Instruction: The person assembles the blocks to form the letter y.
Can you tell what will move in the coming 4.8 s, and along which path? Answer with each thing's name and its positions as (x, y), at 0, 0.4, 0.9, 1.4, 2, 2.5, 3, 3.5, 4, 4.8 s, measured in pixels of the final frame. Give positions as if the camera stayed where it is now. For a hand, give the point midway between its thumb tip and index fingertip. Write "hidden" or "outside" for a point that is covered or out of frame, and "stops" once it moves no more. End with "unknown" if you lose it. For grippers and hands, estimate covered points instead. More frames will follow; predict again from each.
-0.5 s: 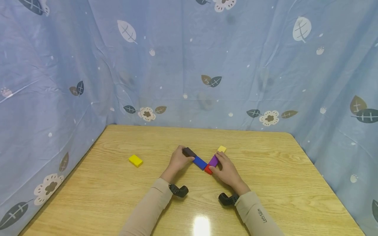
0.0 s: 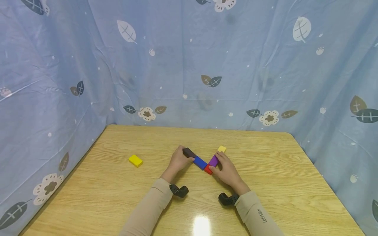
left hand: (190, 153) (190, 154) (189, 153) (182, 149) (177, 157) (170, 167) (165, 178) (164, 184) stops

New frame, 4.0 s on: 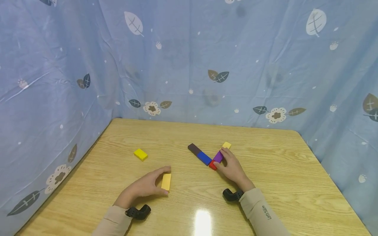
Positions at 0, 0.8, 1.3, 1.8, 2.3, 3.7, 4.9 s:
pale orange block: (166, 182) (166, 179) (166, 175) (166, 171) (168, 168) (199, 169) (207, 178)
left hand: (171, 181) (171, 180) (169, 176) (169, 172) (171, 169) (203, 170) (212, 180)

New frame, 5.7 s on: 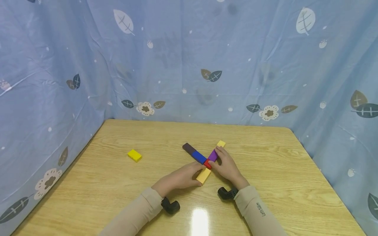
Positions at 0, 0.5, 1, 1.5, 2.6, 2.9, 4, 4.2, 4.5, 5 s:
left hand: (205, 177) (205, 178) (204, 174) (204, 175) (182, 161) (168, 150) (135, 151) (134, 153) stops

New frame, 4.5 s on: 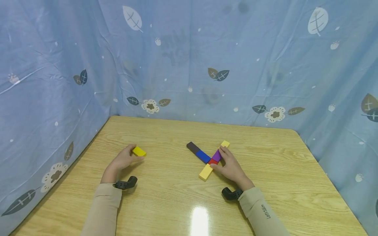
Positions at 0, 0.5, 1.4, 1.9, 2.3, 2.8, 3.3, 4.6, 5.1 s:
bright yellow block: (139, 151) (139, 152) (140, 152) (139, 150) (145, 147) (148, 144) (156, 143) (181, 158) (188, 165)
left hand: (139, 151) (139, 152) (140, 152) (139, 150) (145, 147) (149, 145) (158, 144) (183, 159) (190, 165)

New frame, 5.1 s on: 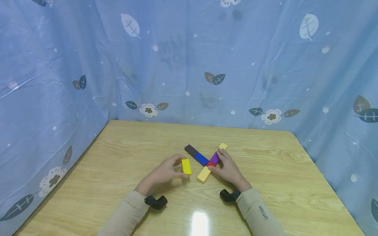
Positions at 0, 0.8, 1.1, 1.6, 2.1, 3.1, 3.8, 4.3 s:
bright yellow block: (186, 167) (193, 181) (194, 184) (195, 186) stops
left hand: (188, 168) (196, 183) (197, 185) stops

